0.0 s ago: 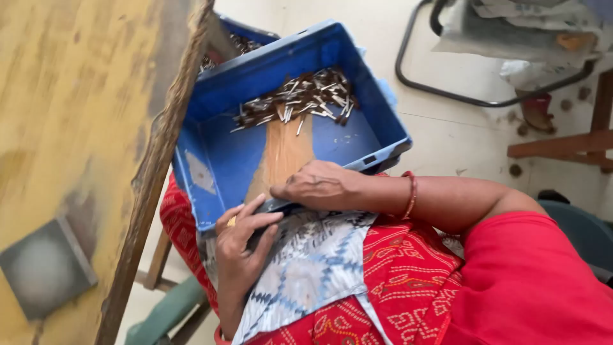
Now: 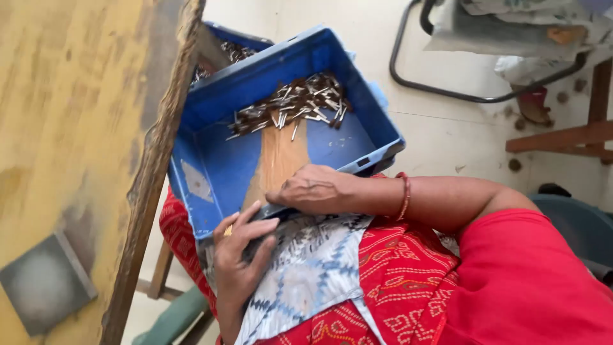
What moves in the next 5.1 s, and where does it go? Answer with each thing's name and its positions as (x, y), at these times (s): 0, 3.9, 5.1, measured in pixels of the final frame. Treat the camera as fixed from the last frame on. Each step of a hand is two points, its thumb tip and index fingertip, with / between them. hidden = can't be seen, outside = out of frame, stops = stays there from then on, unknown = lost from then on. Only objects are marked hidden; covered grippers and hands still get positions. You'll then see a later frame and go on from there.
blue plastic crate: (280, 134) (313, 107) (273, 86)
bunch of small brush heads with metal ferrules: (290, 103) (290, 103) (271, 98)
left hand: (270, 238)/(268, 227) (270, 170)/(260, 153) (286, 167)/(266, 161)
right hand: (290, 202)/(281, 197) outside (304, 76)/(300, 61)

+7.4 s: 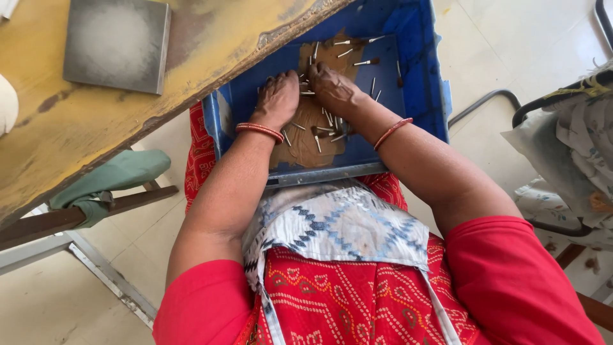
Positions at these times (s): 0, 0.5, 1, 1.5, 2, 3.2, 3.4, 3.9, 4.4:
bunch of small brush heads with metal ferrules: (305, 88) (319, 73) (339, 75) (330, 74) (317, 78) (334, 72) (330, 77) (328, 84) (341, 76)
left hand: (291, 86)/(291, 81) (324, 61)/(332, 63) (350, 91)/(348, 79) (344, 87)/(338, 70) (332, 72)/(333, 72) (344, 84)/(348, 81) (344, 78)/(351, 79) (344, 93)/(343, 77) (355, 85)/(358, 70)
right hand: (319, 84)/(313, 72) (320, 94)/(324, 67) (348, 76)/(346, 67) (341, 80)/(342, 50) (325, 87)/(325, 75) (340, 104)/(325, 92) (345, 78)/(340, 66) (336, 102)/(333, 80) (349, 95)/(350, 69)

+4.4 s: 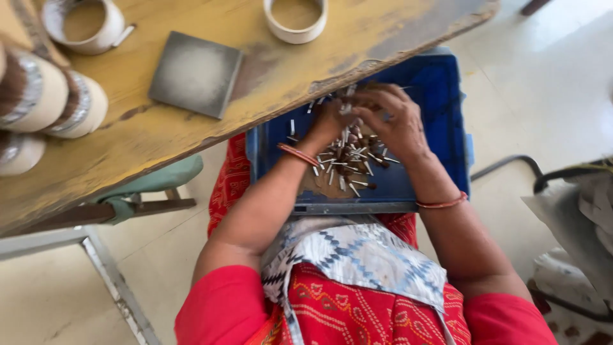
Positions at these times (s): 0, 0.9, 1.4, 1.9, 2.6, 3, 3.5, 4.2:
bunch of small brush heads with metal ferrules: (347, 105) (336, 115) (338, 110) (335, 114) (336, 110) (338, 121) (340, 123) (340, 110)
left hand: (359, 113)/(363, 101) (346, 119)/(349, 108) (355, 118)/(352, 106) (343, 96)/(350, 98) (344, 101)/(350, 104) (341, 118)/(341, 112) (354, 117)/(356, 105) (350, 124)/(350, 108)
right hand: (353, 118)/(356, 96) (336, 123)/(335, 107) (346, 104)/(350, 90) (349, 116)/(344, 106) (340, 134)/(339, 119) (349, 125)/(340, 112) (337, 141)/(334, 91) (351, 115)/(351, 98)

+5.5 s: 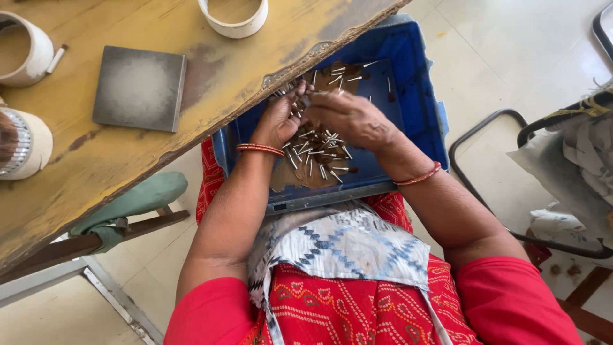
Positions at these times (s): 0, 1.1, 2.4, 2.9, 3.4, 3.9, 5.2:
bunch of small brush heads with metal ferrules: (300, 103) (314, 113) (321, 96) (310, 101) (316, 109) (332, 99) (334, 103)
left hand: (305, 83)/(310, 84) (323, 93)/(324, 82) (334, 104)/(332, 90) (318, 88)/(323, 82) (335, 112)/(336, 89) (343, 115)/(332, 66) (349, 136)/(349, 108)
right hand: (324, 114)/(312, 107) (309, 133)/(305, 84) (329, 93)/(326, 74) (323, 107)/(324, 94) (310, 133)/(301, 80) (332, 83)/(331, 80) (335, 82)/(349, 88)

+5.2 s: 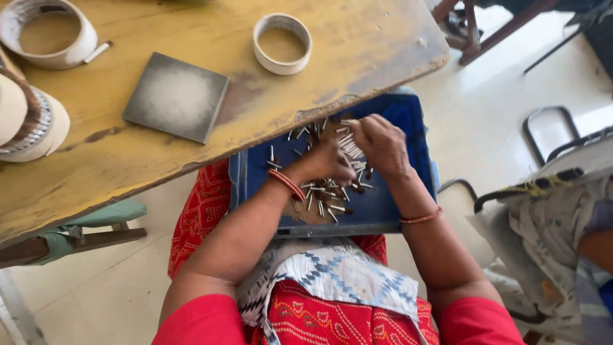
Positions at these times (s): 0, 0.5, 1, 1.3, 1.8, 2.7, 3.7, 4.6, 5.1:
bunch of small brush heads with metal ferrules: (351, 144) (305, 44) (308, 50) stops
bunch of small brush heads with metal ferrules: hidden hidden (351, 181) (350, 183) (325, 131) (297, 149) (297, 149) (292, 140) (305, 142)
left hand: (351, 174)/(354, 149) (354, 192)/(352, 181) (340, 179)/(331, 169) (339, 180)/(333, 172) (313, 146)/(275, 123) (295, 165)/(263, 115) (287, 171)/(275, 123) (288, 143)/(286, 139) (310, 127)/(318, 130)
right hand: (354, 126)/(364, 134) (289, 29)/(308, 23) (342, 74)/(339, 63) (388, 210)/(363, 209) (379, 161)/(385, 151) (322, 168)/(310, 122) (309, 174)/(300, 128) (304, 139)/(304, 131) (311, 157)/(311, 133)

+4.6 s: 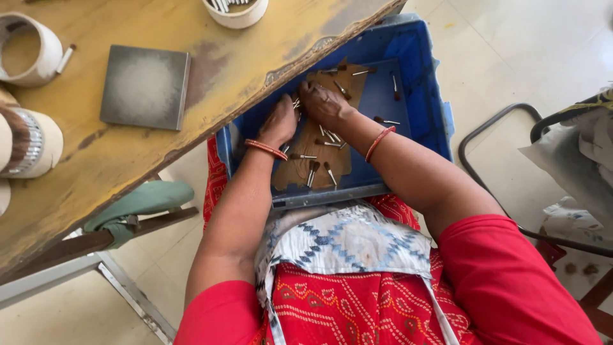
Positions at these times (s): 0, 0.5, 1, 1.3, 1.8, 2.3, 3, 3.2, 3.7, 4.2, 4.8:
bunch of small brush heads with metal ferrules: (298, 103) (308, 103) (332, 118) (326, 114) (327, 113) (325, 105) (310, 105) (312, 106) (320, 112) (324, 114) (317, 113)
left hand: (292, 107)/(290, 103) (306, 85)/(318, 87) (351, 120)/(348, 109) (330, 84)/(338, 97) (347, 117)/(343, 109) (335, 105)/(333, 102) (309, 78)/(315, 84) (309, 81)/(314, 89) (337, 101)/(337, 92) (331, 97)/(335, 98) (333, 117)/(336, 113)
right hand: (307, 100)/(307, 91) (312, 118)/(310, 91) (338, 111)/(333, 98) (341, 97)/(337, 88) (336, 103)/(332, 96) (334, 98)/(334, 79) (334, 120)/(313, 106) (324, 138)/(312, 128) (332, 108)/(333, 89) (343, 102)/(339, 92) (315, 140)/(311, 91)

